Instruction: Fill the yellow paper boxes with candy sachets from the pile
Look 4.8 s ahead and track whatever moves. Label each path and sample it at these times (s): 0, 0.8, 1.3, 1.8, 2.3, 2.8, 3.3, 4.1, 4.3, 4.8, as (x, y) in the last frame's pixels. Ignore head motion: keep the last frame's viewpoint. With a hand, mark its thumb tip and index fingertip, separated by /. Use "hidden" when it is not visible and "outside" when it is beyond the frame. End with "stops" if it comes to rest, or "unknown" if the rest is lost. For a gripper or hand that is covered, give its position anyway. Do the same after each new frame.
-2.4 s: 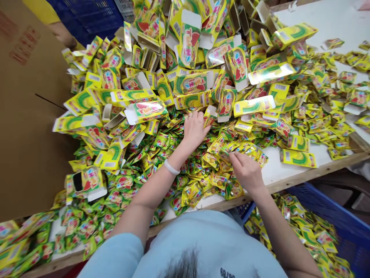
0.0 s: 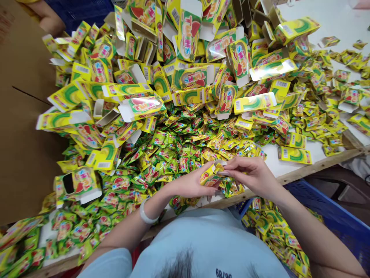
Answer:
yellow paper candy box: (227, 100) (227, 100) (227, 100) (227, 100) (222, 88) (213, 160) (221, 175) hidden hidden hidden
bunch of candy sachets: hidden hidden (213, 146) (232, 146) (238, 154) (228, 153) hidden hidden hidden hidden
left hand: (219, 195)/(224, 168) (197, 148)/(200, 144) (198, 144)/(197, 145) (225, 139)/(228, 138) (219, 110)/(225, 108) (228, 176)/(224, 146) (226, 192)/(226, 151) (196, 141)/(199, 138) (198, 154)/(197, 150) (197, 150)/(195, 153)

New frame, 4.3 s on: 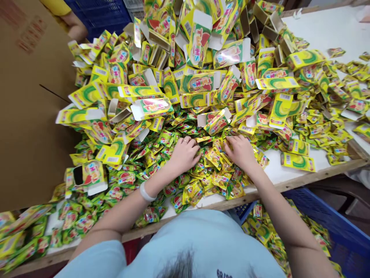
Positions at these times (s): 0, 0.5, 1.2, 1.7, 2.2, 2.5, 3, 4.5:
yellow paper candy box: (219, 122) (219, 122) (219, 122) (217, 117) (223, 160) (223, 167) hidden hidden
bunch of candy sachets: hidden (229, 143) (227, 157) (250, 151) (244, 151) (240, 160) (231, 168) hidden
left hand: (201, 154)/(200, 150) (200, 150)/(198, 154) (219, 158)/(213, 161) (219, 131)/(221, 121) (235, 183)/(234, 152) (230, 186)/(232, 154) unknown
right hand: (224, 144)/(224, 140) (235, 147)/(238, 146) (228, 160)/(223, 154) (248, 155)/(249, 153) (240, 154)/(238, 149) (247, 166)/(237, 163) (236, 176)/(227, 169) (312, 119)/(322, 110)

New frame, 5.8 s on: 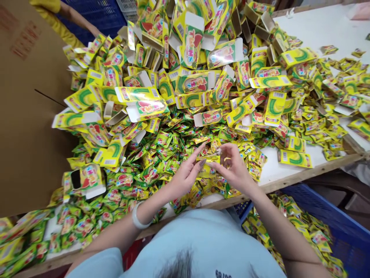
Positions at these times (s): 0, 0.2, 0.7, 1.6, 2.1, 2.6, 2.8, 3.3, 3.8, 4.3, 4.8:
yellow paper candy box: (208, 117) (208, 117) (202, 121) (215, 165) (218, 171) (311, 103) (270, 81) stops
bunch of candy sachets: (209, 161) (221, 156) (226, 139) (229, 154) hidden hidden hidden hidden hidden hidden hidden
bunch of candy sachets: hidden hidden hidden hidden hidden hidden hidden hidden (206, 161) (212, 152) (233, 159)
left hand: (203, 163)/(205, 144) (216, 158)/(219, 135) (214, 139)/(211, 136) (230, 180)/(227, 153) (226, 193)/(227, 156) (202, 174)/(201, 155) (191, 169)/(194, 159) (192, 166)/(193, 160) (192, 158)/(195, 161) (206, 153)/(207, 156) (243, 114)/(236, 103)
right hand: (210, 165)/(215, 152) (218, 164)/(215, 159) (239, 157)/(234, 152) (229, 160)/(222, 157) (229, 176)/(224, 181) (297, 127)/(310, 108) (222, 168)/(225, 154) (222, 165)/(220, 160) (216, 162)/(218, 169) (215, 161)/(222, 147) (236, 161)/(232, 157)

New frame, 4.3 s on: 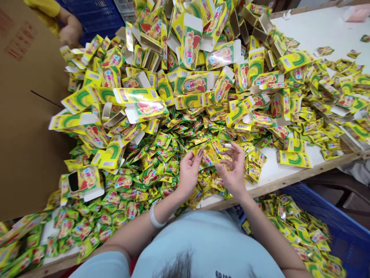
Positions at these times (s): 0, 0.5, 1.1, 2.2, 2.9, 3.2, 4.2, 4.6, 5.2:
yellow paper candy box: (240, 111) (236, 107) (219, 159) (367, 66) hidden hidden hidden hidden hidden
yellow paper candy box: hidden hidden (242, 124) (242, 124) (242, 124) (242, 124) (234, 129) (224, 149) (224, 166)
bunch of candy sachets: (212, 153) (233, 159) (238, 151) hidden hidden hidden hidden hidden hidden
bunch of candy sachets: hidden hidden hidden hidden hidden (206, 166) (254, 163) (250, 155) (235, 157)
left hand: (206, 154)/(207, 157) (243, 115)/(235, 103) (237, 179)/(230, 168) (209, 173)/(211, 156) (191, 154)/(195, 151) (203, 165)/(203, 172) (224, 140)/(228, 124) (229, 172)/(225, 171) (236, 189)/(225, 183)
right hand: (214, 162)/(222, 148) (235, 162)/(231, 157) (235, 156)/(227, 152) (324, 114)/(334, 95) (230, 166)/(224, 168) (218, 163)/(214, 167) (251, 164)/(252, 167) (256, 153)/(255, 151) (240, 162)/(235, 165)

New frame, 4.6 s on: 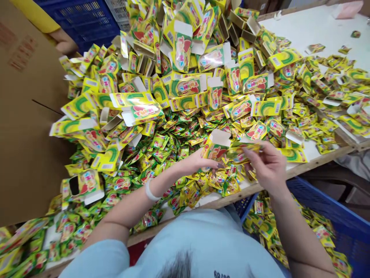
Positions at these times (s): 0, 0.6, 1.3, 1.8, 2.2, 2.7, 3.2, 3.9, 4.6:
yellow paper candy box: (216, 147) (216, 163) (214, 171) (314, 103) hidden hidden hidden hidden hidden
bunch of candy sachets: (240, 151) (227, 154) hidden hidden hidden hidden hidden hidden hidden
bunch of candy sachets: hidden hidden hidden hidden hidden (215, 146) (217, 145) (225, 145) (242, 162)
left hand: (221, 169)/(219, 168) (229, 185)/(219, 180) (224, 194)/(217, 188) (198, 151)/(203, 141) (192, 151)/(196, 146) (201, 143)/(205, 146) (219, 152)/(213, 158) (225, 149)/(221, 157) (257, 139)/(241, 128)
right hand: (245, 149)/(245, 147) (232, 158)/(227, 162) (231, 174)/(225, 180) (289, 123)/(294, 112) (221, 143)/(219, 138) (222, 145)/(225, 148) (225, 146)/(227, 145) (235, 147)/(238, 148) (241, 164)/(240, 159)

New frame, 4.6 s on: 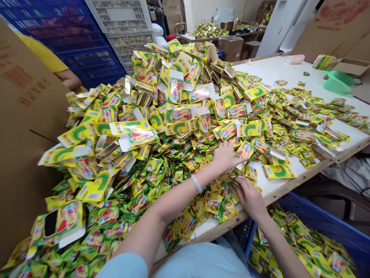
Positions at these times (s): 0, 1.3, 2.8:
yellow paper candy box: (243, 153) hidden (273, 148)
bunch of candy sachets: (237, 182) (214, 182) hidden
right hand: (237, 185)/(235, 179) (215, 183)/(215, 180) (265, 168)/(270, 155)

